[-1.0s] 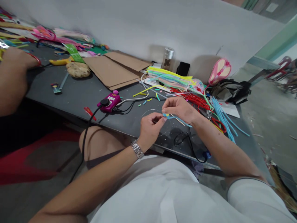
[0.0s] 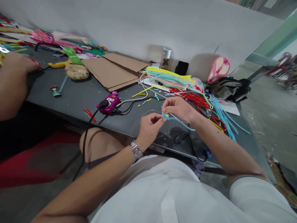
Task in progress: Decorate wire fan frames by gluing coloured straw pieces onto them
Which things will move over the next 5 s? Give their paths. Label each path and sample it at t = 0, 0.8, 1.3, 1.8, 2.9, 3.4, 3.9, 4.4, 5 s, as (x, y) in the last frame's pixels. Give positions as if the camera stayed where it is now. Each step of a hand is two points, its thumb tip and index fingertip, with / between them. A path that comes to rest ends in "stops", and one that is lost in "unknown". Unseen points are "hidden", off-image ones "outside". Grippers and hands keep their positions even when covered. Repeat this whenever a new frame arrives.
wire fan frame with light blue strip: (165, 116) (161, 117) (161, 119) (164, 120) (164, 121) (164, 121) (166, 122) stops
left hand: (167, 118)/(165, 121) (165, 119)/(163, 123) (165, 119)/(163, 123) (166, 119)/(164, 124) (166, 120)/(165, 123) (166, 121)/(164, 125) (167, 122)/(165, 126) stops
right hand: (163, 112)/(164, 111) (163, 113)/(162, 116) (160, 116)/(161, 116) (162, 117)/(161, 117) (161, 117)/(163, 116) (163, 120)/(161, 119) (164, 122)/(163, 119) (165, 122)/(164, 120) (166, 122)/(166, 122)

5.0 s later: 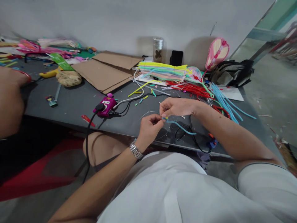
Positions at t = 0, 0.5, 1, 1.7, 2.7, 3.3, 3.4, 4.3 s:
wire fan frame with light blue strip: (165, 120) (158, 115) (158, 117) (162, 118) (159, 113) (140, 133) (141, 131) (156, 123)
left hand: (166, 120)/(165, 124) (161, 116)/(160, 118) (161, 117)/(158, 121) (165, 118)/(160, 123) (161, 113)/(158, 118) (140, 121)/(135, 126) (141, 120)/(135, 126) (143, 114)/(141, 113)
right hand: (164, 118)/(164, 118) (163, 118)/(165, 116) (164, 117)/(164, 118) (165, 120)/(164, 115) (163, 112)/(163, 111) (152, 112)/(147, 111) (149, 114)/(148, 118) (152, 108)/(156, 113)

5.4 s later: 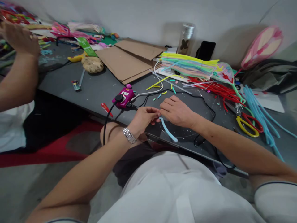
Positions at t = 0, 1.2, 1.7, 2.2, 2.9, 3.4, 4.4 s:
wire fan frame with light blue strip: (169, 126) hidden (183, 116) (183, 106) (191, 106) (194, 106) (195, 104)
blue hot glue gun: (250, 145) (250, 145) (243, 145) (247, 140) (209, 133) (198, 131) (195, 132)
right hand: (160, 112)/(163, 114) (253, 152)/(255, 159) (234, 150)/(241, 158) (226, 150)/(220, 146) (195, 141)/(184, 140) (185, 136)/(181, 139) (184, 138)/(178, 140)

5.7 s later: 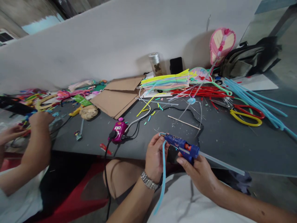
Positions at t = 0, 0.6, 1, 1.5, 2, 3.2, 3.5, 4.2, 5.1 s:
wire fan frame with light blue strip: (180, 118) (180, 118) (181, 118) (181, 118) (180, 118) (163, 127) (176, 136) (189, 149) (190, 153)
blue hot glue gun: (184, 147) (185, 148) (185, 148) (184, 147) (184, 148) (234, 139) (224, 141) stops
left hand: (165, 136)/(161, 135) (166, 136)/(162, 135) (165, 136)/(161, 135) (165, 136)/(161, 135) (166, 137)/(162, 135) (149, 137)/(146, 135) (158, 139)/(156, 137) (172, 144)/(169, 141) (173, 147)/(164, 145)
right hand: (177, 156)/(175, 157) (178, 157)/(175, 156) (178, 156)/(175, 155) (178, 157)/(176, 158) (178, 158)/(177, 159) (234, 136)/(230, 142) (254, 150)/(252, 145) (170, 137)/(171, 138) (170, 140)/(172, 142)

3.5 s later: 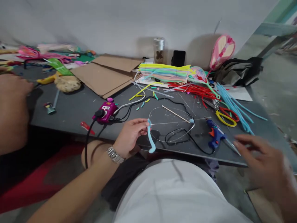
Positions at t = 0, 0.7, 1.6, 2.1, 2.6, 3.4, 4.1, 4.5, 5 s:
wire fan frame with light blue strip: (169, 123) (179, 136) (180, 139) (181, 138) (180, 138) (170, 140) (164, 141) stops
thin wooden stick: (175, 114) (175, 114) (175, 114) (175, 114) (175, 114) (175, 114) (164, 109) (167, 113) (166, 114)
left hand: (152, 124)/(149, 122) (165, 129)/(162, 127) (166, 132)/(156, 130) (165, 132)/(155, 130) (164, 130)/(154, 129) (155, 132)/(147, 131) (152, 133)/(144, 129) stops
right hand: (230, 141)/(228, 138) (163, 124)/(164, 125) (163, 127)/(164, 128) (162, 127)/(163, 129) (161, 126)/(161, 128) (177, 114)/(178, 116) (152, 123)/(155, 121) (154, 123)/(156, 123) (154, 125)/(156, 125)

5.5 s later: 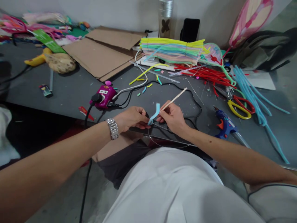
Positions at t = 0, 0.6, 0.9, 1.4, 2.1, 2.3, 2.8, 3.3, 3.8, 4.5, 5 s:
wire fan frame with light blue strip: (166, 131) (170, 124) (167, 113) (156, 92) (160, 95) (163, 95) (164, 95) (166, 95) (166, 96) (164, 94) (167, 94)
blue hot glue gun: (225, 125) (225, 125) (225, 125) (227, 126) (275, 124) (245, 130) (202, 122) (197, 127) (199, 131) (191, 131) (188, 130)
thin wooden stick: (173, 100) (192, 76) (180, 90) (176, 92) stops
left hand: (155, 122)/(144, 117) (152, 119)/(144, 116) (147, 115)/(143, 111) (150, 115)/(145, 112) (155, 115)/(150, 111) (157, 115)/(152, 111) (161, 116)/(157, 116) (165, 118)/(161, 117) (165, 119)/(163, 115) (162, 118)/(160, 113) (163, 119)/(161, 114)
right hand: (156, 110)/(161, 111) (182, 90)/(184, 89) (184, 90)/(185, 90) (229, 128)/(233, 139) (255, 128)/(248, 127) (237, 138)/(226, 133) (185, 129)/(181, 129) (175, 132)/(171, 131) (177, 133)/(172, 134) (180, 136)/(184, 137) (178, 136)/(182, 136)

